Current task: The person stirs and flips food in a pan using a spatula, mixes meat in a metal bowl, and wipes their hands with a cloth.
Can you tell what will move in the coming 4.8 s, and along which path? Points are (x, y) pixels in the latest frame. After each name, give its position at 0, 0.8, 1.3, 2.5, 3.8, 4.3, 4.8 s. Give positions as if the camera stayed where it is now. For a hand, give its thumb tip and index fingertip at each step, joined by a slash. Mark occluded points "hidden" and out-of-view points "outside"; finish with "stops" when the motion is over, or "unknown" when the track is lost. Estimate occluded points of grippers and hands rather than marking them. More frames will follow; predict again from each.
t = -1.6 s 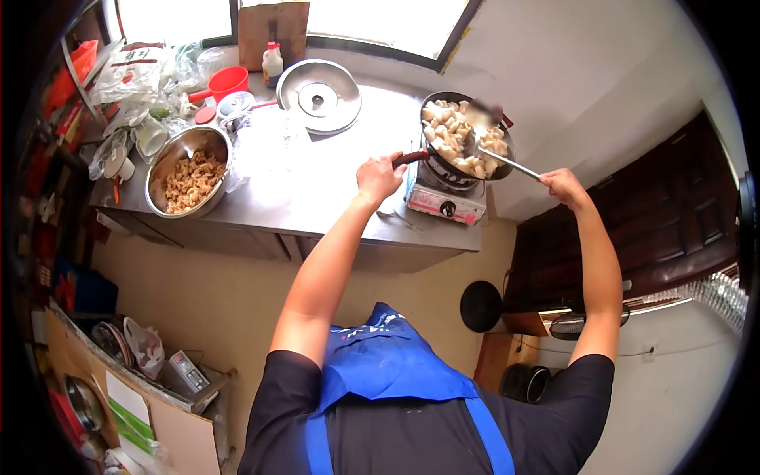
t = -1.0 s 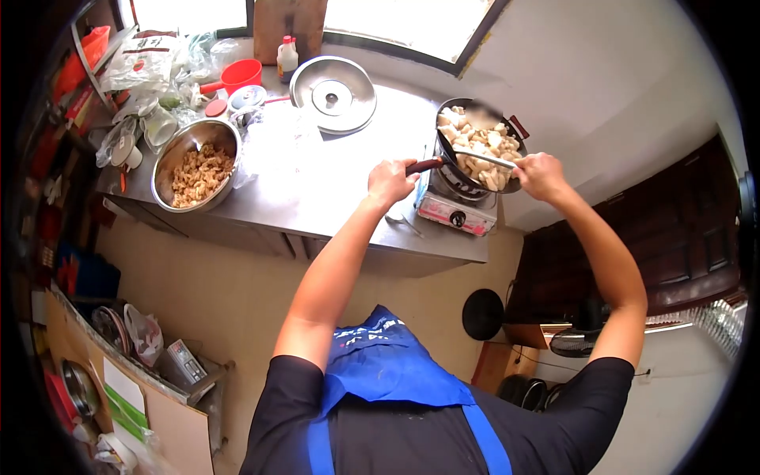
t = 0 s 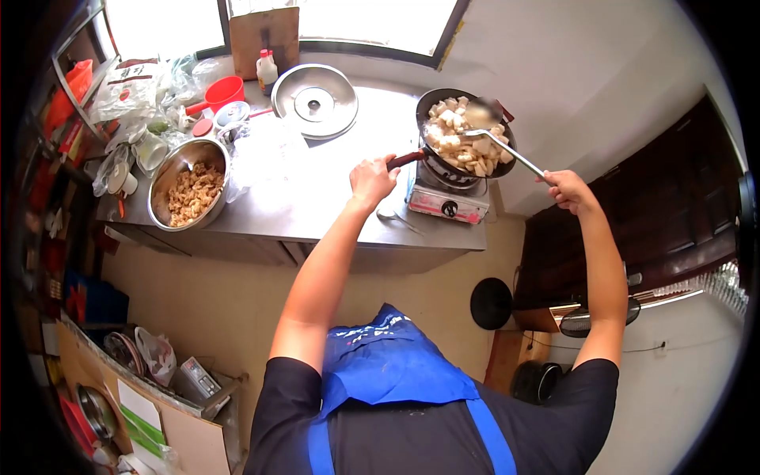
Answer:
metal spatula: (506, 148) (541, 159) (507, 175) (481, 169) (508, 158) (497, 167) (502, 173)
right hand: (547, 171)/(541, 181) (586, 169)/(580, 173) (540, 194)/(536, 192) (494, 200)/(492, 211) (533, 173)/(533, 176) (504, 179)/(507, 195) (508, 194)/(514, 204)

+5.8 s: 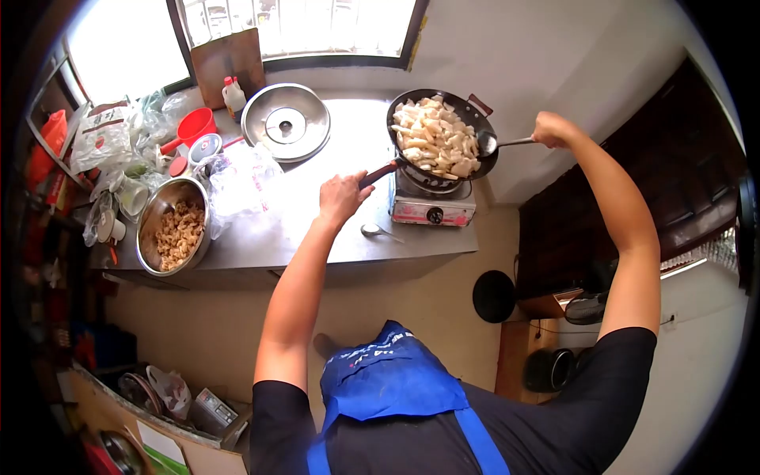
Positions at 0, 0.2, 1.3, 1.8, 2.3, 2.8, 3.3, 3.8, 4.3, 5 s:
metal spatula: (513, 142) (495, 141) (496, 135) (504, 157) (481, 172) (495, 158) (459, 174) (459, 157) (498, 135) (451, 123)
right hand: (538, 139)/(549, 143) (520, 147)/(523, 149) (531, 153)/(529, 145) (556, 155)/(548, 149) (525, 181)/(523, 180) (548, 159)/(534, 152) (478, 207)/(482, 191) (473, 178)/(477, 174) (541, 149)/(543, 149) (492, 139)/(492, 139)

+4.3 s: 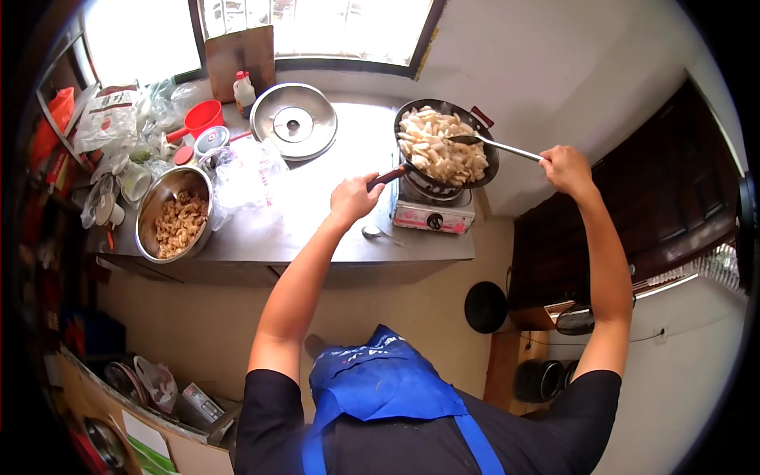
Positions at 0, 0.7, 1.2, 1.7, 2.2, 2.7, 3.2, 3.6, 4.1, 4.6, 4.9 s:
metal spatula: (501, 146) (457, 133) (474, 123) (430, 128) (423, 116) (460, 136) (500, 149) (509, 183) (465, 181) (465, 172) (484, 167)
right hand: (541, 161)/(543, 161) (495, 150)/(494, 150) (527, 134)/(516, 125) (471, 115)/(467, 117) (440, 126)/(445, 128) (492, 150)/(490, 149) (531, 174)/(528, 167) (556, 194)/(552, 188) (485, 206)/(487, 203) (481, 192)/(483, 193) (514, 189)/(512, 185)

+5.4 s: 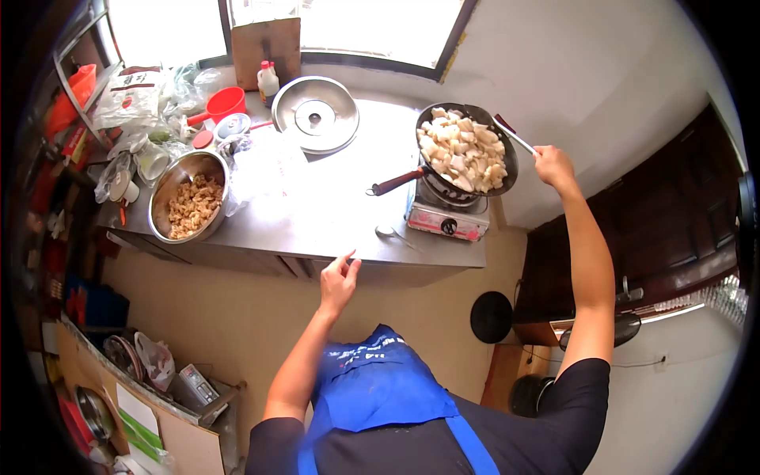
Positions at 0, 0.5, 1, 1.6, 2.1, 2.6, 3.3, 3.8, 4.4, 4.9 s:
metal spatula: (513, 135) (493, 158) (519, 174) (493, 192) (491, 200) (500, 208) stops
left hand: (359, 262)/(354, 251) (371, 276)/(367, 264) (340, 301)/(339, 295) (299, 358)/(299, 359) (300, 372)/(299, 374) (277, 350)/(279, 350) (198, 219)/(196, 210) (183, 210)/(183, 205) (169, 203)/(176, 201) (185, 196)/(179, 185)
right hand: (536, 155)/(535, 155) (516, 187)/(519, 185) (554, 208)/(553, 197) (528, 220)/(528, 211) (513, 229)/(516, 214) (423, 287)/(414, 275) (279, 288)/(277, 279) (284, 280)/(284, 271) stops

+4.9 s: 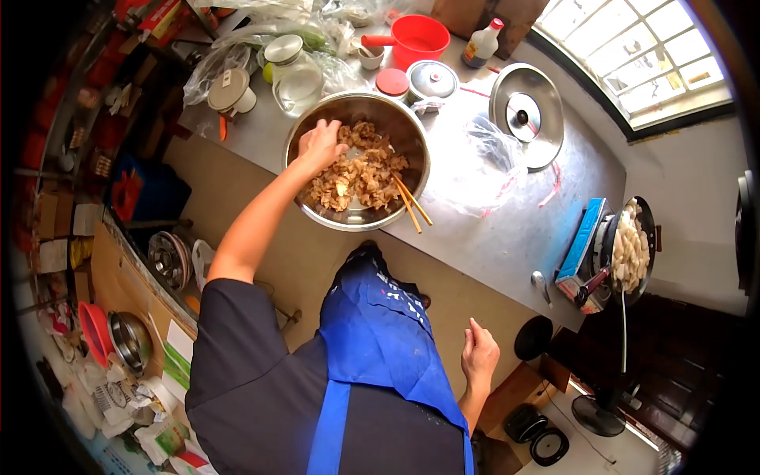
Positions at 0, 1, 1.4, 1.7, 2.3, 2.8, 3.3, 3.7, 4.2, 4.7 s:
left hand: (344, 147)/(339, 129) (342, 149)/(341, 124) (432, 157)/(415, 162) (498, 309)/(514, 302) (467, 473)/outside outside outside outside outside outside
right hand: (470, 331)/(473, 321) (476, 335)/(479, 325) (469, 349)/(464, 364) (468, 390)/(463, 393) outside outside outside outside outside outside

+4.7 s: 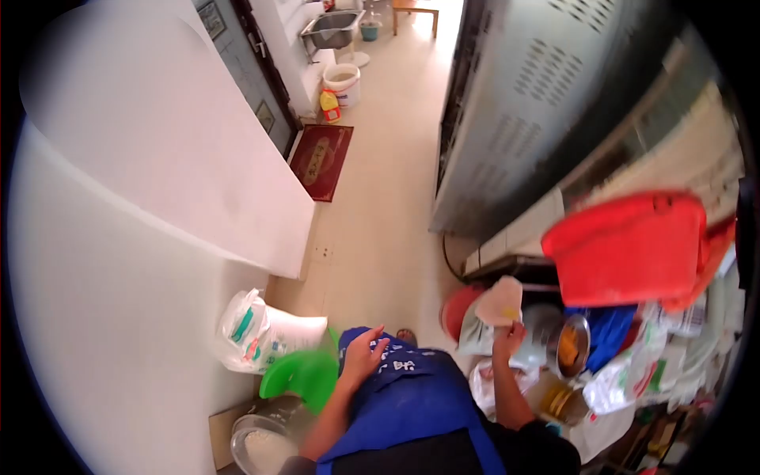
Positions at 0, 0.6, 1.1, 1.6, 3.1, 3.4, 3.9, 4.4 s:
cream cloth with a yellow spot: (501, 303) (379, 132) (405, 51) (417, 53) (511, 283) (512, 321) (514, 332) hidden
left hand: (386, 339)/(380, 327) (370, 109)/(391, 114) (393, 42)/(397, 42) (410, 45)/(417, 47) (499, 275)/(535, 274) (482, 316)/(505, 332) (452, 397)/(451, 388) outside
right hand: (505, 324)/(507, 322) (375, 118)/(379, 118) (412, 44)/(406, 48) (427, 56)/(423, 55) (420, 310)/(423, 305) (430, 382)/(432, 375) outside outside

